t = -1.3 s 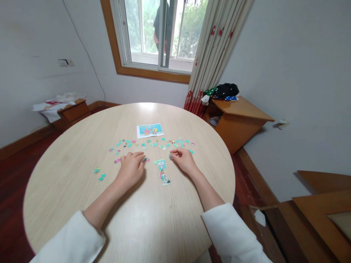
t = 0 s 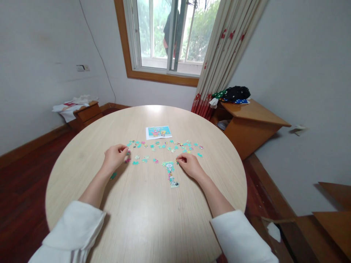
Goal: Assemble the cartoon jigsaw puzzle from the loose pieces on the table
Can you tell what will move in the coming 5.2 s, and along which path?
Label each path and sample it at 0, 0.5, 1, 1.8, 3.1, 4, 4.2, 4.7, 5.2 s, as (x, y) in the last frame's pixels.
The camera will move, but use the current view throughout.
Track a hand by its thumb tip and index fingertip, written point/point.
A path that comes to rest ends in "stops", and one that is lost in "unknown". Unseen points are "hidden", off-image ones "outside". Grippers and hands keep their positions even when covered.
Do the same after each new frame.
left hand: (128, 149)/(129, 151) (126, 148)/(126, 151) (126, 146)/(122, 154) (125, 146)/(121, 154) (115, 145)/(114, 149) (104, 145)/(106, 145) (106, 146)/(108, 146) (112, 146)/(113, 147) (126, 151)/(127, 151)
right hand: (178, 160)/(176, 162) (188, 153)/(185, 153) (208, 146)/(205, 145) (202, 149)/(197, 148) (192, 152)/(187, 151) stops

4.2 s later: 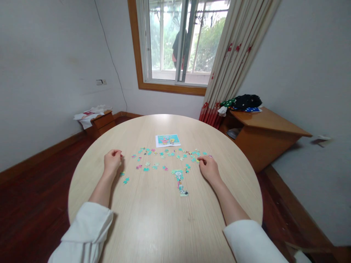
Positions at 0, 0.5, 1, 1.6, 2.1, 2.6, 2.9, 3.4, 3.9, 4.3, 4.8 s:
pink and teal jigsaw piece: (133, 156) (133, 156) hidden hidden (139, 161) (153, 160) (160, 164) (161, 165) (164, 166) (168, 171) (168, 174)
left hand: (120, 152)/(122, 152) (126, 152)/(126, 153) (137, 157)/(138, 157) (137, 161)/(141, 159) (139, 161)/(137, 162) (154, 158)/(152, 157) (160, 163)/(160, 160) (161, 163)/(159, 163) (162, 165)/(158, 164) (165, 171)/(165, 169) (165, 170)/(164, 169)

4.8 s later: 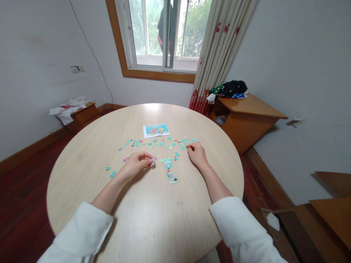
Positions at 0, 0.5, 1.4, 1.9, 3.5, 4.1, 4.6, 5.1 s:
pink and teal jigsaw piece: (153, 164) (157, 166) (161, 167) (162, 167) (162, 165) (165, 165) stops
left hand: (153, 160)/(153, 160) (160, 161)/(156, 161) (163, 163)/(162, 165) (163, 163)/(162, 164) (160, 161)/(163, 163) (157, 170)/(166, 173) (158, 169)/(166, 173) unknown

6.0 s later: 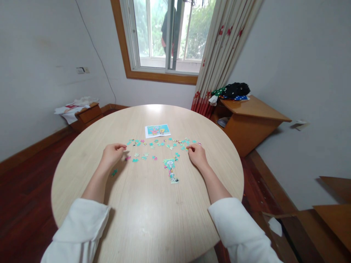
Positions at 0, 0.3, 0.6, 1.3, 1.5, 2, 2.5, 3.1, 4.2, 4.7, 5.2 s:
left hand: (122, 148)/(127, 148) (123, 150)/(124, 151) (111, 146)/(114, 144) (119, 149)/(122, 148) (121, 150)/(124, 149) (130, 149)/(133, 150) (134, 149)/(137, 149) stops
right hand: (190, 149)/(185, 149) (190, 149)/(185, 149) (190, 149)/(185, 149) (190, 149)/(185, 149) (190, 149)/(185, 149) (191, 148)/(186, 148) (209, 143)/(205, 141) (196, 146)/(194, 143) (202, 148)/(201, 147) stops

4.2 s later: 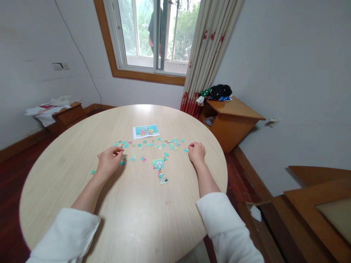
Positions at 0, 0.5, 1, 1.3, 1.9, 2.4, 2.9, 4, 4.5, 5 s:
mostly pink jigsaw piece: (191, 145) (192, 145) (193, 145) (192, 145) (174, 147) (157, 165) (156, 166) (156, 168) stops
left hand: (122, 152)/(125, 152) (122, 152)/(125, 152) (121, 151)/(124, 152) (121, 152)/(123, 153) (134, 153)/(135, 153) (156, 164)/(156, 164) (154, 165)/(153, 166) (154, 168)/(155, 172) stops
right hand: (190, 147)/(189, 146) (190, 146)/(190, 144) (189, 146)/(191, 146) (190, 146)/(189, 145) (174, 147)/(173, 141) (157, 164)/(153, 151) (155, 165)/(150, 154) (155, 167)/(152, 161) (157, 165)/(152, 160) (161, 163)/(155, 159)

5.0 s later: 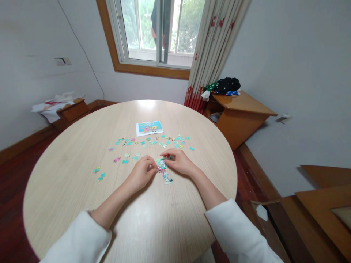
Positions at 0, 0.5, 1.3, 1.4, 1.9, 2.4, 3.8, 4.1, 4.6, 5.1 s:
left hand: (157, 169)/(157, 171) (157, 169)/(157, 172) (156, 169)/(157, 172) (156, 169)/(157, 172) (155, 170)/(157, 173) (154, 169)/(157, 172) (153, 181)/(165, 179) (153, 180)/(165, 176) (152, 176)/(164, 172) (153, 176)/(166, 170)
right hand: (165, 161)/(159, 157) (165, 163)/(159, 158) (163, 168)/(157, 159) (163, 168)/(157, 159) (163, 168)/(157, 159) (163, 168)/(157, 159) (171, 153)/(166, 151) stops

